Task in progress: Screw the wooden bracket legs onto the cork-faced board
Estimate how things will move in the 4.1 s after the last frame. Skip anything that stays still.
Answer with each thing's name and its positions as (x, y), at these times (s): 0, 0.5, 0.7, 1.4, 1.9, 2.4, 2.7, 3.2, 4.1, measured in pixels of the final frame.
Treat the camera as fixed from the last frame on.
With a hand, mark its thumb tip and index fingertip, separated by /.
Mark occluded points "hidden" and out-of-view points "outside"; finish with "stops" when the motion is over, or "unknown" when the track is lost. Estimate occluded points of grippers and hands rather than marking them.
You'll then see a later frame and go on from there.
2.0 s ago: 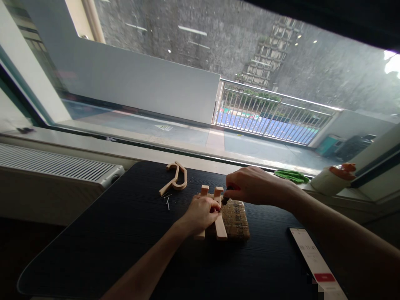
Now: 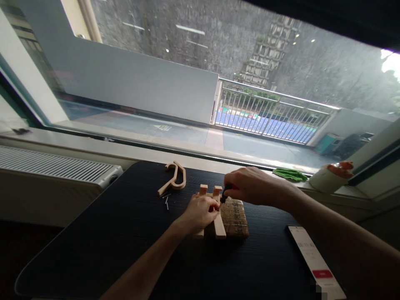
right hand: (228, 192)/(231, 193) (226, 192)/(232, 194) (229, 194)/(225, 193) (227, 194)/(230, 195) (225, 196)/(229, 196) (226, 196)/(228, 194) (228, 194)/(232, 196) (227, 199)/(227, 195) (220, 193)/(230, 195)

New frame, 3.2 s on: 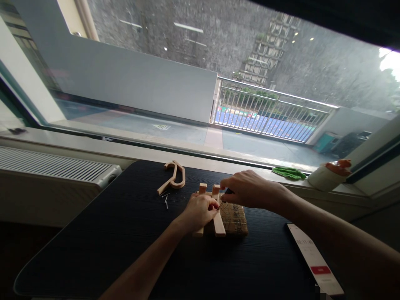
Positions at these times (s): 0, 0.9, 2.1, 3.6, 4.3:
left hand: (219, 209)/(220, 211) (218, 207)/(219, 207) (223, 203)/(218, 210) (221, 206)/(223, 210) (225, 202)/(216, 212)
right hand: (226, 197)/(226, 194) (219, 191)/(229, 193) (223, 191)/(225, 192) (226, 191)/(229, 191) (229, 190)/(224, 193)

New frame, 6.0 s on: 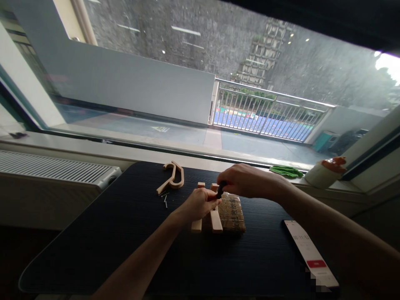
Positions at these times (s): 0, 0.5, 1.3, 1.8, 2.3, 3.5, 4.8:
black-handled screwdriver: (219, 193) (219, 194) (219, 193) (219, 194) (220, 192) (246, 201) (244, 216)
right hand: (225, 189)/(222, 191) (223, 189)/(225, 189) (225, 188)/(223, 188) (223, 188)/(224, 187) (224, 192)/(220, 187) (253, 202)/(249, 199) (252, 220)/(248, 215)

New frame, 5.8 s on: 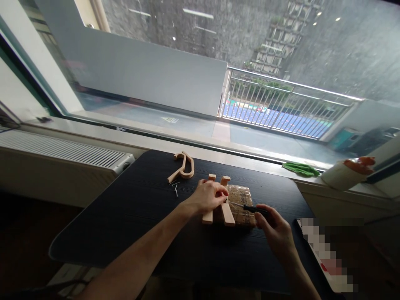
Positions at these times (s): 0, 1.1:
black-handled screwdriver: (249, 208) (250, 193)
right hand: (257, 213)/(257, 207) (256, 196)/(253, 190)

